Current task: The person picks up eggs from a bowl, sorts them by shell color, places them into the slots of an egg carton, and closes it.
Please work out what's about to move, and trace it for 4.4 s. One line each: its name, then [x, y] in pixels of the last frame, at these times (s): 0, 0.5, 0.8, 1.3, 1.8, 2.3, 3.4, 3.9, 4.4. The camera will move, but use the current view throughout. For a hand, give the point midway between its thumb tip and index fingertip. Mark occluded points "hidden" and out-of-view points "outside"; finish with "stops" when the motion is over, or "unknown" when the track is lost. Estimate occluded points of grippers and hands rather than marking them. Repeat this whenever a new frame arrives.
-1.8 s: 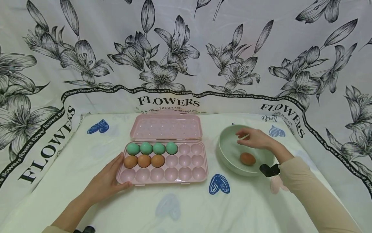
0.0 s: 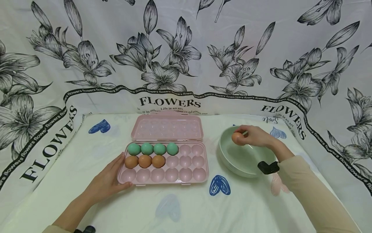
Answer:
brown egg: [239, 138] [225, 132] [214, 132] [196, 136] [182, 145] [172, 155] [171, 160] stops
right hand: [232, 137] [219, 131] [207, 131] [189, 136] [174, 145] [166, 156] [165, 158] [169, 147] [181, 130]

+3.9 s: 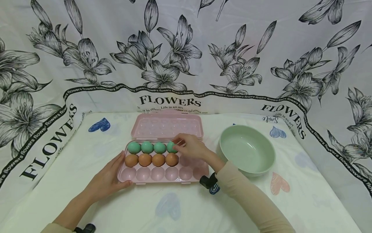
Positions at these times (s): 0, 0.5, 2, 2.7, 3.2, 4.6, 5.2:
right hand: [169, 146] [181, 128] [197, 130] [199, 131] [199, 129] [201, 126] [201, 127]

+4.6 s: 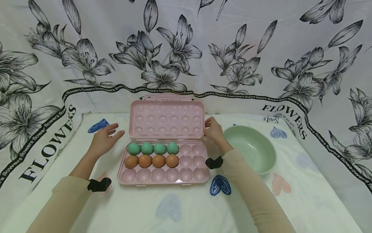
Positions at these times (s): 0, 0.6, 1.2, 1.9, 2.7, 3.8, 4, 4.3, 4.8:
pink plastic egg carton: [166, 144] [166, 144] [166, 144] [165, 144] [164, 149] [164, 155] [164, 157] [164, 159] [163, 160]
left hand: [115, 128] [122, 123] [125, 123] [123, 123] [118, 128] [112, 131] [112, 135] [112, 141] [112, 153]
right hand: [201, 127] [202, 127] [202, 127] [202, 121] [203, 127] [201, 132] [201, 136] [201, 141] [200, 153]

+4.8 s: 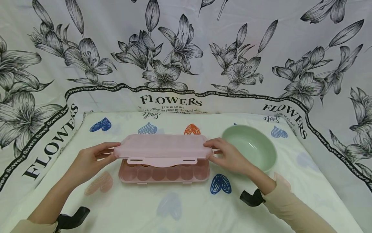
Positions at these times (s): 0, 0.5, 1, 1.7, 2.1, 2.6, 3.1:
left hand: [114, 151] [117, 168] [128, 174] [133, 176] stops
right hand: [201, 152] [198, 168] [188, 174] [183, 176] stops

